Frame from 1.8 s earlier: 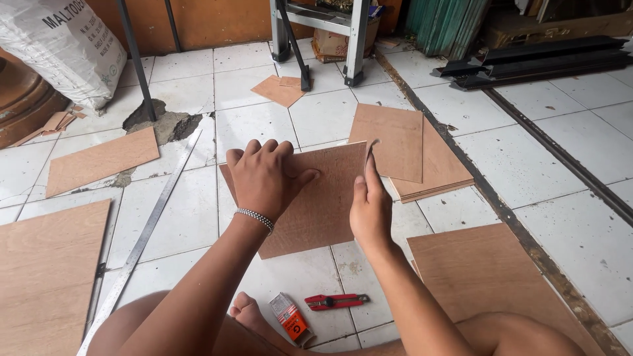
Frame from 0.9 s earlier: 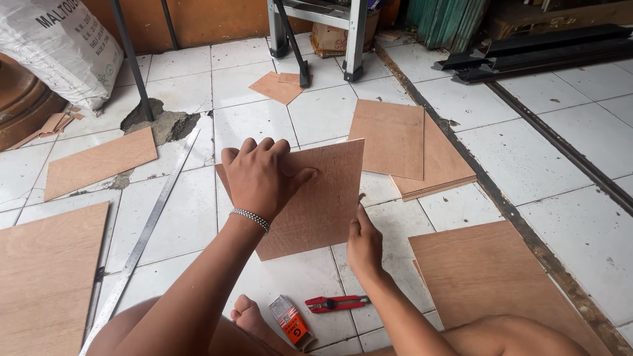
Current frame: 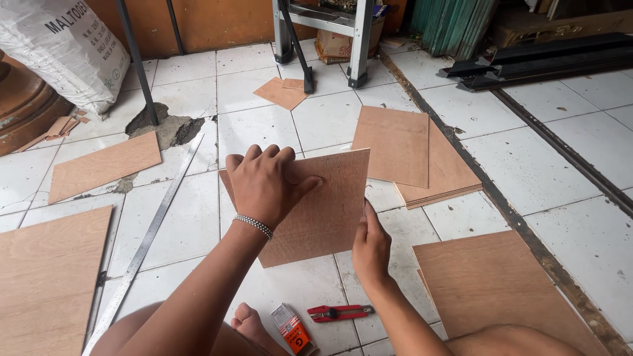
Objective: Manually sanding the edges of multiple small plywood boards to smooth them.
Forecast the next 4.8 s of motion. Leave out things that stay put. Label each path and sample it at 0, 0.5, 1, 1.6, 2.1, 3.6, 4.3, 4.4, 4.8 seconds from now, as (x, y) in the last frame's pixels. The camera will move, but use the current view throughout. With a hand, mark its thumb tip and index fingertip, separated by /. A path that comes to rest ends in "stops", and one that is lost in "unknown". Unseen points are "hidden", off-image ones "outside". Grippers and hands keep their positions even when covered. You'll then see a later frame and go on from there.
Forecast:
thin rectangular plywood board: (303, 208) (304, 206) (305, 217) (284, 208) (269, 232) (298, 224) (310, 224) (312, 231) (308, 232)
small piece of sandpaper: (364, 205) (372, 174) (373, 240) (390, 245) (357, 229) (386, 236) (359, 236) (317, 250) (353, 251)
left hand: (316, 183)/(291, 166) (316, 182)/(291, 166) (289, 189)/(227, 152) (295, 167)/(294, 143) (327, 208)/(332, 199) (264, 218)/(251, 208) (272, 205)/(261, 186) (274, 206)/(260, 182) (273, 216)/(268, 197)
right hand: (364, 220)/(364, 199) (364, 205)/(371, 178) (381, 252)/(380, 240) (385, 250)/(389, 233) (351, 240)/(359, 208) (382, 245)/(381, 233) (345, 242)/(353, 227) (312, 257)/(317, 233) (344, 257)/(351, 240)

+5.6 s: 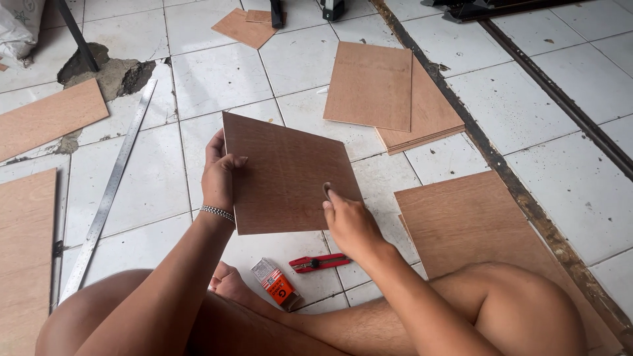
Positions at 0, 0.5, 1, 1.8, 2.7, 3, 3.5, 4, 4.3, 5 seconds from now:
thin rectangular plywood board: (294, 178) (294, 179) (292, 181) (296, 178) (299, 187) (303, 190) (302, 192) stops
small piece of sandpaper: (328, 192) (313, 206) (362, 208) (314, 186) (316, 173) (310, 174) (334, 174) (327, 170) (347, 158) (340, 149)
left hand: (245, 168)/(226, 132) (247, 173)/(223, 139) (247, 176)/(218, 139) (244, 159)/(223, 121) (253, 152)/(243, 128) (256, 147)/(240, 110) (247, 139)/(242, 121) (251, 141)/(249, 126) (249, 142)/(245, 125) (269, 157)/(255, 124)
right hand: (326, 206)/(328, 197) (326, 218)/(326, 203) (362, 222)/(363, 207) (314, 202)/(317, 184) (317, 188)/(320, 166) (315, 189)/(313, 165) (333, 190)/(334, 169) (332, 184)/(328, 167) (346, 170)/(348, 157) (342, 162)/(342, 148)

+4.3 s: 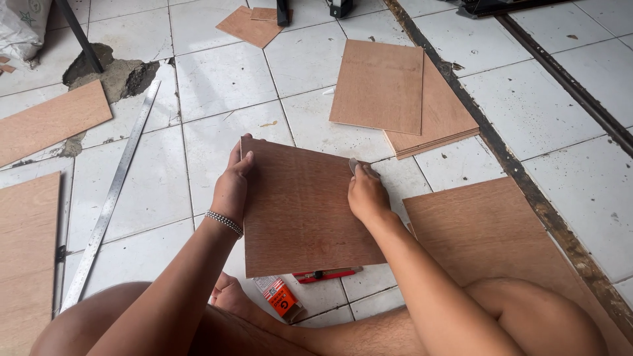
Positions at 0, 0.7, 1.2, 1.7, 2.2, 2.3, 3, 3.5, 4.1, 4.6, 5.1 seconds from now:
thin rectangular plywood board: (310, 211) (307, 208) (311, 209) (313, 208) (317, 208) (318, 206) (321, 208) (318, 211) (309, 203) (301, 195) (288, 186)
small piece of sandpaper: (354, 166) (347, 157) (355, 156) (340, 150) (357, 153) (361, 146) (370, 147) (362, 157) (284, 172) (288, 178) (333, 213)
left hand: (252, 152)/(248, 134) (273, 168)/(259, 133) (276, 169)/(261, 132) (277, 168)/(260, 131) (278, 168)/(264, 129) (279, 169)/(265, 129) (284, 170)/(268, 127) (276, 174)/(260, 133) (259, 165)/(243, 131) (255, 158)/(234, 129) (241, 152)/(211, 125)
right hand: (352, 179)/(355, 165) (348, 171)/(349, 155) (354, 169)/(352, 152) (345, 169)/(339, 152) (360, 167)/(359, 152) (362, 165)/(361, 150) (369, 163)/(370, 146) (362, 175)/(358, 153) (304, 192)/(283, 163) (304, 191)/(294, 167) (349, 236)/(333, 206)

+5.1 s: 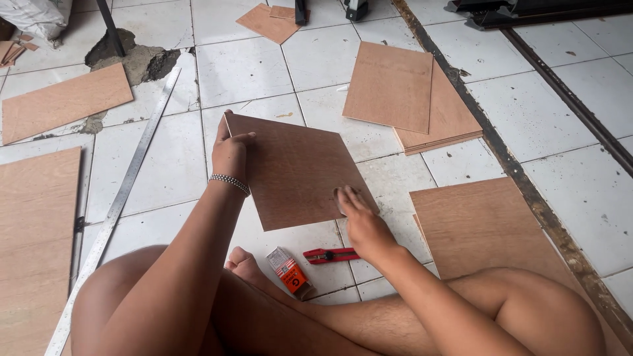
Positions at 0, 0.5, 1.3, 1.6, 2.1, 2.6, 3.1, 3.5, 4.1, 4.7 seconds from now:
thin rectangular plywood board: (299, 172) (296, 174) (299, 173) (310, 176) (312, 178) (318, 186) (319, 188) stops
small piece of sandpaper: (340, 200) (362, 196) (353, 187) (352, 179) (358, 183) (332, 183) (310, 183) (315, 177) (333, 162) (361, 157)
left hand: (258, 137)/(231, 111) (256, 141)/(227, 116) (259, 138)/(234, 109) (269, 141)/(247, 114) (271, 143)/(253, 115) (276, 147)/(263, 119) (276, 144)/(264, 125) (277, 135)/(271, 120) (272, 131)/(274, 115) (278, 134)/(275, 114)
right hand: (354, 221)/(341, 193) (364, 220)/(361, 194) (363, 210)/(353, 187) (359, 204)/(355, 180) (362, 206)/(356, 182) (344, 203)/(333, 181) (331, 205)/(317, 178) (338, 197)/(323, 174) (346, 183)/(336, 159) (365, 174)/(355, 153)

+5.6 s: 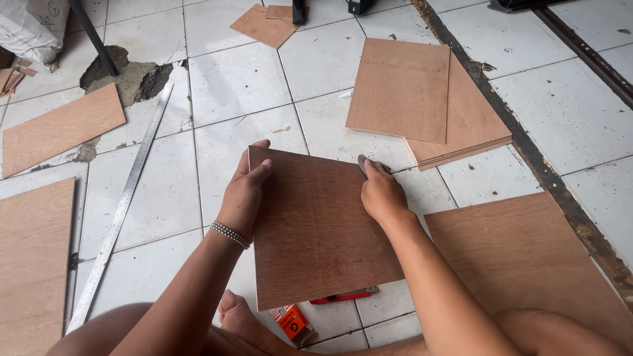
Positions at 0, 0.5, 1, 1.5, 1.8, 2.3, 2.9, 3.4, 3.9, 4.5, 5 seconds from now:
thin rectangular plywood board: (321, 225) (319, 225) (326, 228) (327, 235) (326, 232) (324, 227) (308, 220) (309, 217) (319, 227) stops
small piece of sandpaper: (364, 164) (357, 158) (362, 163) (312, 162) (314, 160) (377, 224) (330, 255) (356, 236) (382, 218) (332, 225) (322, 218)
left hand: (271, 166)/(270, 141) (282, 172)/(273, 143) (281, 177)/(272, 146) (285, 187)/(274, 154) (284, 185)/(273, 153) (273, 183)/(260, 157) (250, 186)/(231, 158) (254, 180)/(237, 156) (270, 181)/(260, 156) stops
right hand: (367, 183)/(361, 160) (357, 172)/(359, 157) (366, 181)/(361, 161) (343, 185)/(318, 160) (340, 186)/(310, 160) (392, 251)/(369, 220) (358, 289)/(337, 243) (374, 266)/(364, 231) (381, 246)/(382, 216) (340, 244)/(338, 220) (340, 238)/(323, 214)

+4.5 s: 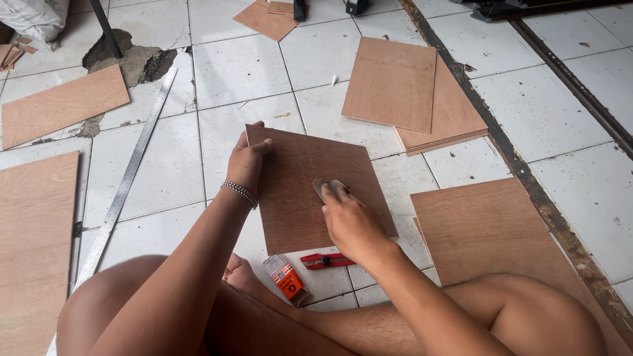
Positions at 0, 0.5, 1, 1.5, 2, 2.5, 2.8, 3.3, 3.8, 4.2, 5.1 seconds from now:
thin rectangular plywood board: (316, 189) (317, 189) (316, 199) (319, 185) (319, 187) (315, 185) (317, 184) (318, 179) (321, 174) (326, 171) (328, 181)
small piece of sandpaper: (324, 189) (316, 180) (357, 191) (314, 190) (317, 177) (363, 168) (333, 157) (356, 136) (333, 128) (324, 122) (323, 121)
left hand: (272, 143)/(265, 122) (274, 143)/(266, 121) (270, 154)/(261, 129) (269, 149)/(264, 122) (272, 141)/(266, 110) (271, 141)/(263, 112) (273, 141)/(263, 113) (274, 137)/(266, 111) (290, 139)/(278, 99) (293, 138)/(281, 99) (292, 145)/(281, 106)
right hand: (331, 204)/(330, 185) (332, 197)/(318, 177) (366, 207)/(355, 187) (334, 207)/(317, 190) (334, 193)/(320, 174) (361, 185)/(359, 169) (343, 176)/(335, 158) (356, 153)/(351, 138) (342, 151)/(333, 128) (335, 148)/(325, 119) (340, 150)/(329, 117)

